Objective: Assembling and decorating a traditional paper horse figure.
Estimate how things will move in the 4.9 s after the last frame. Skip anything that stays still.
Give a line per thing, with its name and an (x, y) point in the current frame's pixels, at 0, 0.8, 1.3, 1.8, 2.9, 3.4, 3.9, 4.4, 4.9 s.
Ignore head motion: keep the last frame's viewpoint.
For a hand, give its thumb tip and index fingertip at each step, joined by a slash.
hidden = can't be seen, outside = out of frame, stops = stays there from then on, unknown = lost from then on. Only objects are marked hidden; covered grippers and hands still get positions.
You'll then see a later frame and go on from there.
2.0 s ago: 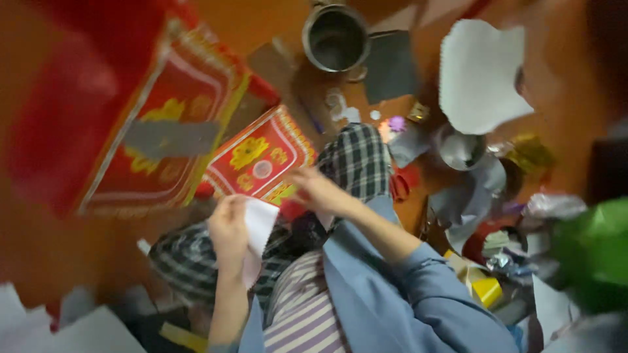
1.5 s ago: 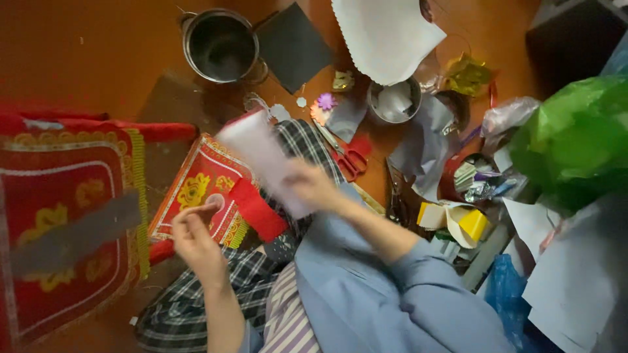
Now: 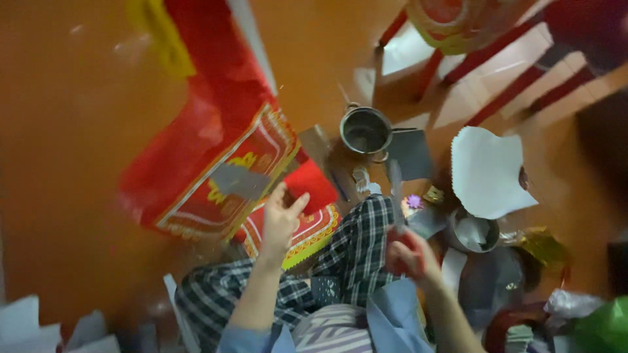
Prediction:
red-handled scissors: (399, 226) (307, 253) (290, 273) (254, 284) (236, 294) (233, 295) (236, 292) (235, 281) (241, 286)
red paper strip with white back: (310, 186) (269, 204) (230, 233) (200, 256) (174, 266) (167, 268) (188, 268) (210, 268) (210, 275)
left hand: (307, 195)/(302, 186) (270, 214)/(265, 203) (226, 242)/(216, 219) (196, 269)/(187, 249) (178, 283)/(158, 261) (155, 280)/(144, 253) (165, 259)/(146, 244) (193, 263)/(182, 244) (182, 278)/(182, 248)
right hand: (393, 245)/(386, 240) (308, 268)/(302, 260) (285, 291)/(284, 276) (252, 296)/(256, 287) (239, 304)/(244, 301) (233, 310)/(239, 299) (237, 307)/(238, 294) (234, 296)/(235, 284) (241, 302)/(239, 295)

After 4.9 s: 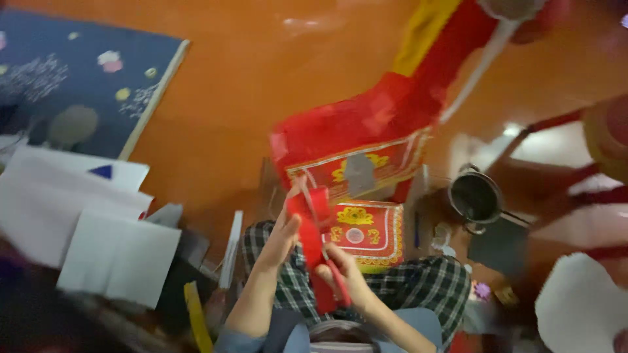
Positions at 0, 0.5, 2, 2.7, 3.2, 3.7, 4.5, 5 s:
red-handled scissors: (326, 255) (324, 254) (414, 236) (347, 267) (338, 257) (341, 253) (337, 257) (334, 260)
red paper strip with white back: (311, 230) (314, 243) (365, 250) (285, 175) (303, 183) (311, 185) (304, 187) (305, 195)
left hand: (299, 218)/(301, 197) (309, 211)/(323, 209) (342, 268)/(341, 277) (274, 165)/(289, 160) (297, 168)/(312, 166) (307, 174)/(322, 171) (298, 171)/(313, 176) (297, 175)/(312, 178)
right hand: (316, 268)/(314, 261) (316, 270)/(318, 262) (395, 232)/(408, 215) (347, 289)/(332, 260) (328, 274)/(326, 255) (328, 263)/(327, 251) (323, 268)/(327, 258) (321, 273)/(330, 265)

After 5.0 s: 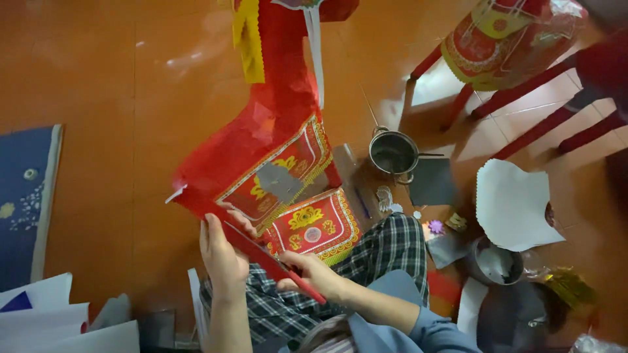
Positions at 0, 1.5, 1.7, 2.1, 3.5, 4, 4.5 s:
red-handled scissors: (286, 270) (290, 262) (292, 261) (296, 256) (257, 281) (259, 278) (263, 277)
red paper strip with white back: (226, 226) (270, 242) (272, 241) (274, 241) (198, 230) (188, 226) (196, 230)
left hand: (208, 212)/(226, 207) (255, 216)/(255, 228) (259, 217)/(261, 227) (277, 237)/(278, 229) (189, 228)/(191, 210) (182, 223)/(196, 216) (187, 225)/(201, 218)
right hand: (278, 288)/(286, 276) (286, 270)/(280, 258) (287, 267)/(286, 262) (287, 265)/(285, 251) (261, 288)/(260, 279) (265, 291)/(267, 279) (266, 288)/(276, 280)

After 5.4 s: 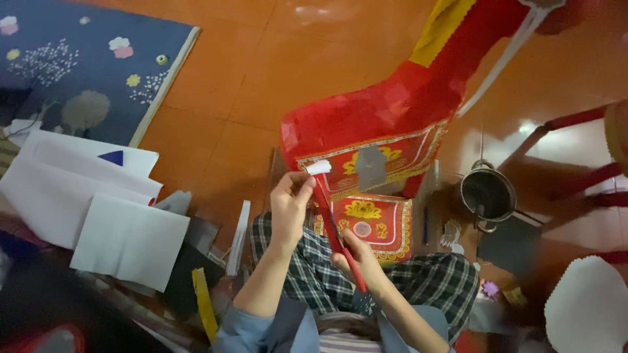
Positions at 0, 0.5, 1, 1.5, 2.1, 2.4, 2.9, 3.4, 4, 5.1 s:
red-handled scissors: (343, 250) (347, 249) (351, 249) (378, 268) (467, 317) (481, 316) (477, 334) stops
red paper strip with white back: (322, 196) (327, 194) (346, 209) (359, 226) (366, 226) (369, 236) (374, 251) (338, 233) (335, 233) (368, 209)
thin dark glue brush: (526, 218) (526, 218) (526, 218) hidden hidden hidden hidden hidden hidden (450, 218)
bunch of thin red paper offcuts: hidden hidden hidden (366, 254) (378, 258) (384, 260) (392, 263) (414, 311) stops
left hand: (312, 180)/(312, 182) (317, 177)/(317, 179) (343, 196)/(338, 196) (352, 217)/(345, 219) (361, 222)/(360, 222) (367, 237)/(367, 234) (372, 249)/(370, 247) (340, 218)/(337, 215) (348, 235)/(334, 227) (368, 199)/(372, 193)
right hand: (332, 257)/(343, 254) (332, 254)/(344, 255) (336, 250)/(343, 242) (373, 283)/(375, 262) (466, 324)/(466, 311) (480, 301)/(482, 294) (408, 261)/(405, 256) (487, 290)/(502, 283) (469, 232)/(480, 221) (440, 246)/(435, 243)

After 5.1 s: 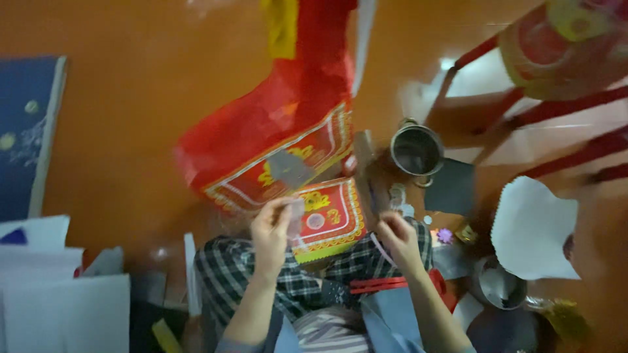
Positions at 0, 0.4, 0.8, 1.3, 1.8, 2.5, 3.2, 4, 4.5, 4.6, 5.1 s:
red paper horse: (270, 137) (270, 137) (270, 137) (270, 137) (270, 137) (276, 138) (289, 143) (291, 133) (294, 124) stops
red paper strip with white back: (293, 218) (289, 209) (295, 209) (300, 209) (214, 258) (168, 292) (202, 186) (220, 170) (222, 177) stops
thin dark glue brush: (374, 201) (300, 232) (309, 227) (365, 205) (351, 163) (393, 185) stops
left hand: (290, 208)/(293, 200) (285, 209)/(289, 195) (291, 211)/(294, 196) (295, 215)/(297, 204) (200, 259)/(195, 243) (137, 302)/(130, 290) (218, 188)/(211, 172) (261, 169)/(254, 150) (283, 175)/(256, 146) stops
right hand: (381, 221)/(377, 220) (351, 250)/(342, 236) (357, 250)/(346, 236) (381, 233)/(372, 223) (361, 194)/(359, 188) (244, 218)/(253, 205) (274, 239)/(280, 233) (297, 243)/(290, 225) (297, 243)/(292, 227) (298, 242)/(293, 226) (287, 238)/(283, 222)

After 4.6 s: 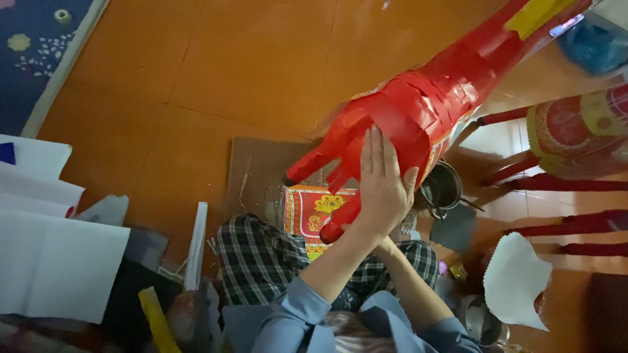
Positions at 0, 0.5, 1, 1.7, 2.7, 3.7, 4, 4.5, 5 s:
red paper horse: (402, 126) (399, 125) (386, 128) (317, 136) (314, 166) (352, 166) stops
bunch of thin red paper offcuts: hidden hidden hidden hidden hidden (425, 244) (447, 241) stops
left hand: (415, 168)/(387, 135) (404, 167)/(383, 137) (321, 229)/(318, 201) (289, 204)/(267, 188) (270, 225)/(264, 222) (305, 246)/(299, 248) (301, 258)/(297, 256) (308, 253)/(293, 255) (313, 249)/(307, 247)
right hand: (339, 238)/(336, 222) (333, 231)/(331, 215) (313, 219)/(318, 220) (367, 184)/(382, 166) (370, 236)/(373, 226) (449, 264)/(451, 260) (442, 285)/(452, 289) (407, 331)/(406, 328) (416, 339)/(419, 338)

